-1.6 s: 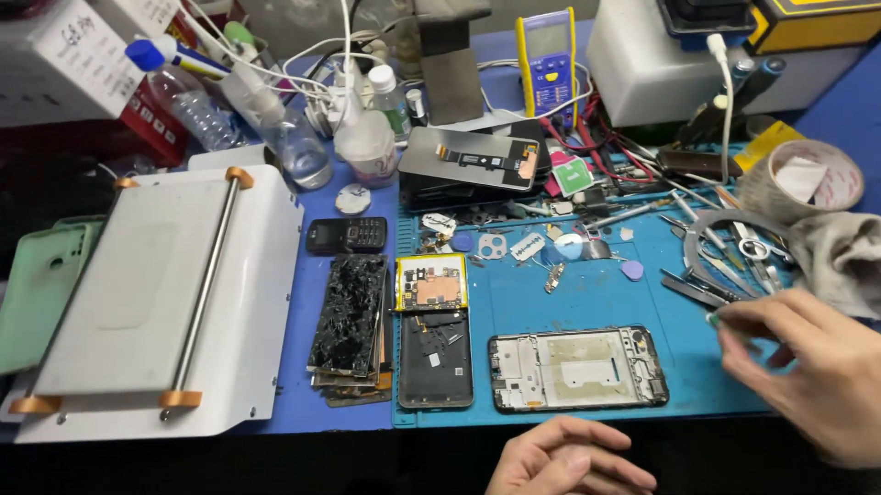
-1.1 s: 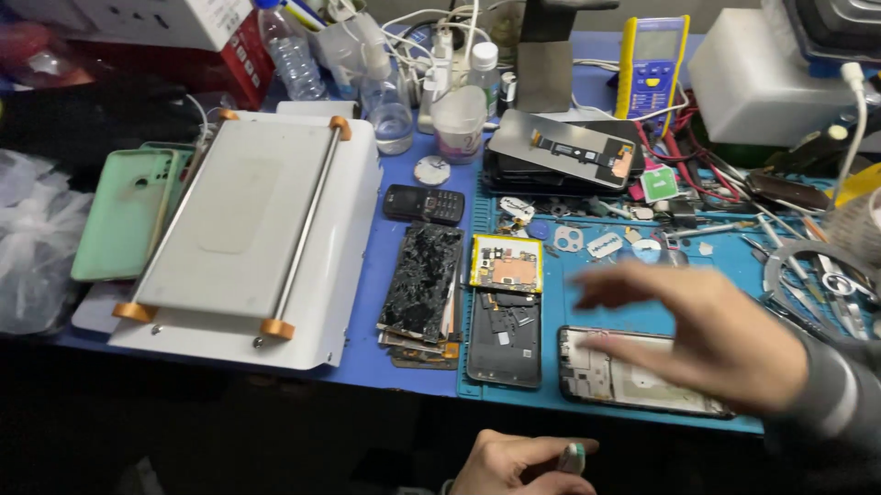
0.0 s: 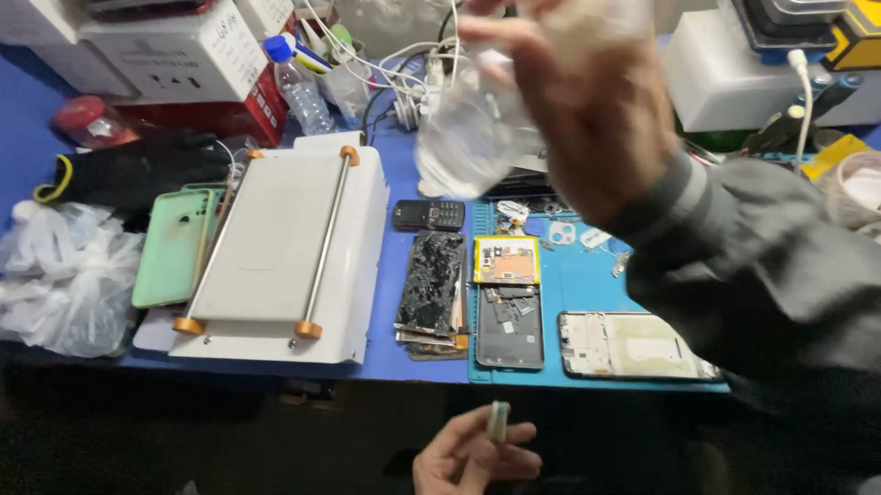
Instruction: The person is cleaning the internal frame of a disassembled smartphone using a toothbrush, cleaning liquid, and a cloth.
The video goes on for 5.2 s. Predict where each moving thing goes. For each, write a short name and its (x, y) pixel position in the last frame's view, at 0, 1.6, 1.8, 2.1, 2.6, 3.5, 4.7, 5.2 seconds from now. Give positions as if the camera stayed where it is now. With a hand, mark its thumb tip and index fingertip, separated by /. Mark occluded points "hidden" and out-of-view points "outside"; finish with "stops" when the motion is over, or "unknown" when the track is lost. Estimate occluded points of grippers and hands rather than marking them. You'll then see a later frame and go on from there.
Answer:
short white toothbrush: (497, 424) (371, 453) (388, 424) (400, 466) (472, 421) (796, 393) (737, 329) (727, 409)
clear spray bottle: (476, 121) (483, 224) (414, 110) (415, 141) (507, 228) stops
smartphone internal frame: (639, 346) (639, 346) (639, 346) (639, 346) (639, 346) (639, 346) (622, 353) (578, 365)
left hand: (488, 442)/(496, 409) (370, 478)/(379, 475) (383, 449)/(391, 441) (397, 472)/(405, 455) (473, 418)/(479, 422) (632, 437)/(624, 337) (704, 435)/(655, 349) (606, 364)/(638, 324)
right hand: (519, 48)/(482, 42) (452, 182)/(416, 169) (419, 75)/(411, 83) (402, 97)/(403, 62) (517, 331)/(512, 302) (803, 420)/(827, 394) (730, 351)/(759, 349) (747, 431)/(754, 422)

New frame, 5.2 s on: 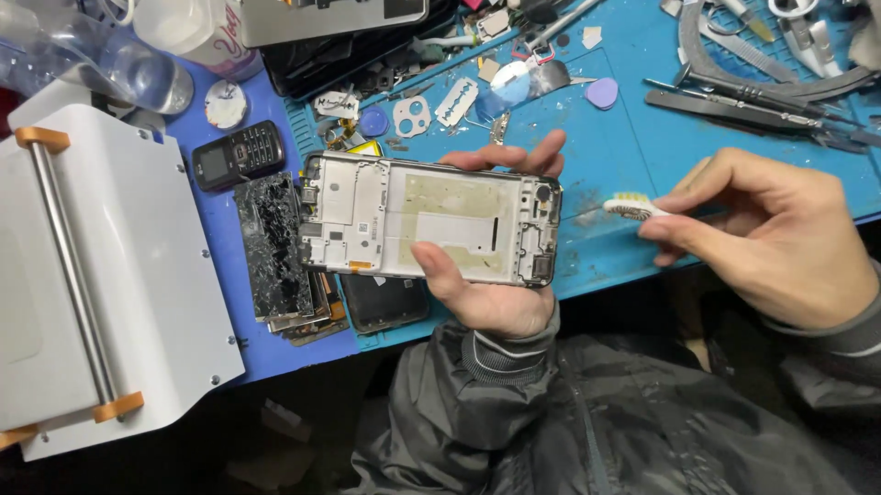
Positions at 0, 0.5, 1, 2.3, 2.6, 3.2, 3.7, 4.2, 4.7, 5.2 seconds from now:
short white toothbrush: (636, 208) (569, 234) (551, 261) (570, 239) (566, 260) (575, 225) (570, 234) (565, 254) (557, 261) (565, 255)
left hand: (418, 248)/(467, 149) (426, 244)/(460, 173) (433, 236)/(466, 164) (457, 218)/(486, 163) (459, 218)/(492, 161) (456, 220)/(489, 164) (456, 220)/(486, 162) (456, 216)/(481, 162) stops
right hand: (660, 233)/(671, 216) (602, 240)/(616, 231) (593, 262)/(601, 253) (597, 228)/(588, 216) (603, 217)/(594, 206) (603, 211)/(594, 199) (598, 222)/(587, 213) (596, 242)/(584, 233) (584, 246)/(576, 233) (592, 246)/(582, 235)

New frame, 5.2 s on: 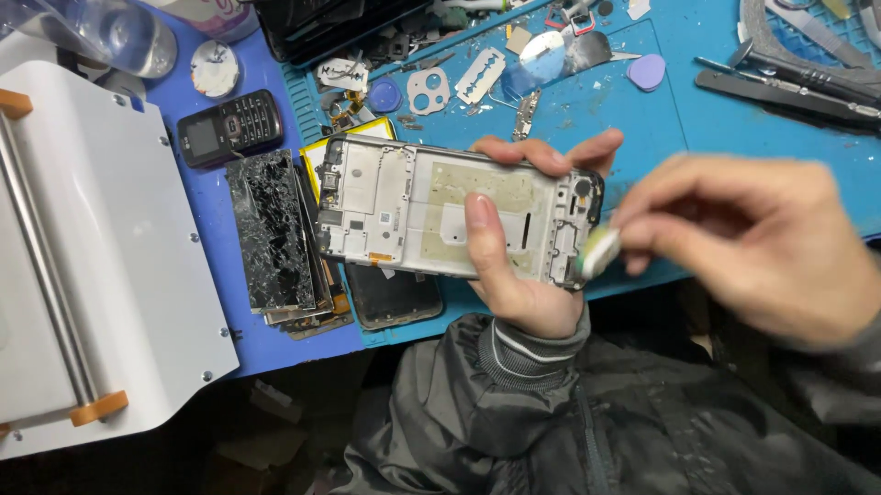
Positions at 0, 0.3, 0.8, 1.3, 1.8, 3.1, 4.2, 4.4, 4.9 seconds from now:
short white toothbrush: (602, 252) (608, 233) (595, 253) (620, 244) (658, 199) (602, 244) (620, 217) (623, 221) (589, 286)
smartphone internal frame: (458, 210) (454, 215) (449, 223) (449, 238) (450, 239) (465, 221) (486, 197) stops
left hand: (484, 204)/(511, 149) (478, 202)/(506, 148) (479, 187)/(500, 146) (493, 200)/(495, 156) (490, 205)/(509, 161) (476, 196)/(508, 146) (449, 174)/(531, 129) stops
right hand: (635, 243)/(624, 230) (646, 221)/(634, 208) (634, 243)/(617, 227) (656, 237)/(657, 214) (696, 188)/(697, 169) (644, 235)/(626, 219) (666, 202)/(657, 193) (665, 203)/(660, 192) (626, 268)/(620, 265)

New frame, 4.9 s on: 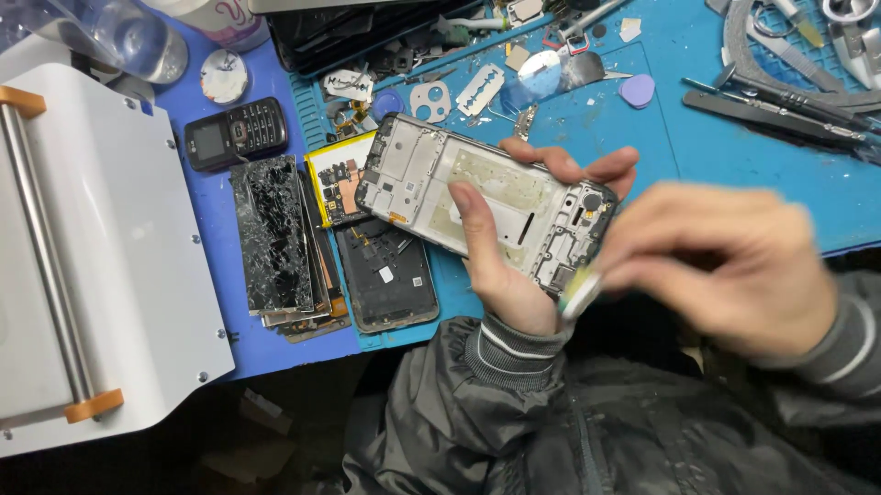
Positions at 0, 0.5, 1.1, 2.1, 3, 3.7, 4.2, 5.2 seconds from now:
short white toothbrush: (582, 292) (590, 281) (594, 282) (747, 198) (695, 216) (685, 185) (708, 228) (727, 275)
smartphone internal frame: (485, 205) (488, 203) (492, 202) (542, 181) (539, 183) (545, 173) (536, 176) (556, 191)
left hand: (455, 189)/(524, 143) (456, 190)/(531, 146) (459, 190)/(540, 153) (594, 188)/(623, 140) (601, 205)/(568, 151) (620, 201)/(598, 171) (600, 191)/(583, 186) (624, 223)/(602, 212)
right hand: (616, 275)/(611, 271) (627, 269)/(618, 263) (635, 270)/(622, 258) (792, 192)/(805, 159) (713, 247)/(727, 222) (705, 225)/(717, 196) (727, 259)/(732, 230) (750, 304)/(750, 285)

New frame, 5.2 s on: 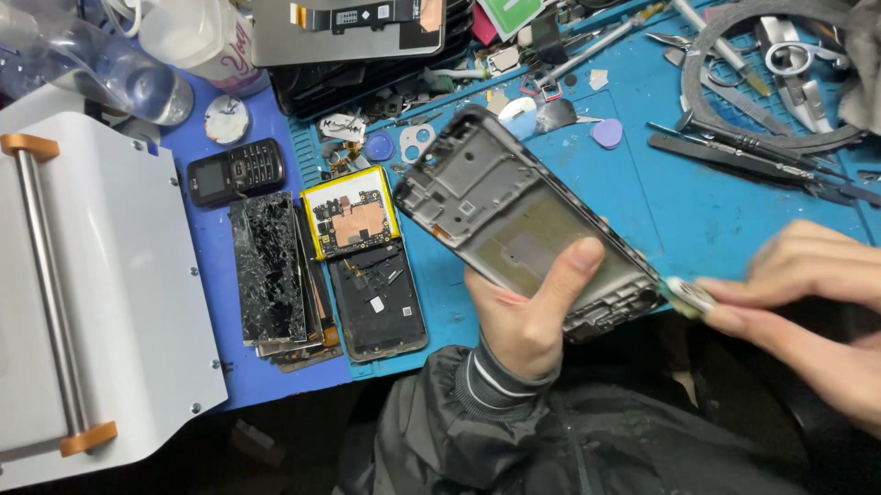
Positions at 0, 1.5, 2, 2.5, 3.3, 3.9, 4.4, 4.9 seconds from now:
short white toothbrush: (691, 297) (812, 151) (667, 272) (615, 315) (575, 308) (505, 327) (579, 315) (699, 279)
smartphone internal frame: (527, 224) (545, 355) (553, 370) (566, 376) (571, 374) (561, 379) (567, 378) (567, 372)
left hand: (588, 251)/(569, 242) (588, 399)/(596, 313) (554, 385)/(596, 351) (502, 367)/(604, 365) (512, 360)/(606, 357) (504, 359)/(606, 374) (503, 369)/(602, 365) (505, 359)/(606, 366)
right hand: (713, 323)/(712, 305) (804, 179)/(794, 173) (689, 288)/(685, 259) (644, 331)/(622, 311) (627, 319)/(578, 309) (559, 325)/(510, 320) (612, 325)/(590, 323) (664, 310)/(636, 300)

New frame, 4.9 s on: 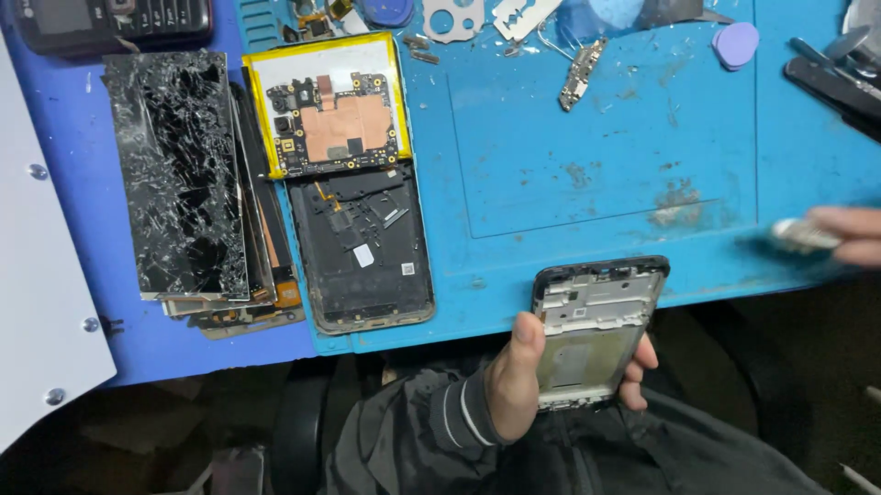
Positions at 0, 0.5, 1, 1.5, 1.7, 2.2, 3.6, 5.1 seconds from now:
short white toothbrush: (807, 235) (805, 198) stops
smartphone internal frame: (593, 331) (585, 332) (591, 334) (606, 339) (599, 338) (601, 339) (617, 366) (623, 348)
thin pointed metal tool: hidden outside outside (876, 100) (861, 89) (819, 257) (801, 340) (842, 359)
left hand: (518, 311)/(637, 324) (513, 297)/(657, 329) (527, 294)/(654, 304) (541, 300)/(669, 331) (534, 305)/(659, 330) (524, 314)/(655, 329) (493, 323)/(706, 376) (523, 339)/(581, 284)
right hand: (725, 264)/(697, 250) outside outside outside outside (811, 264)/(839, 219) (765, 342)/(717, 312) (754, 321)/(749, 335)

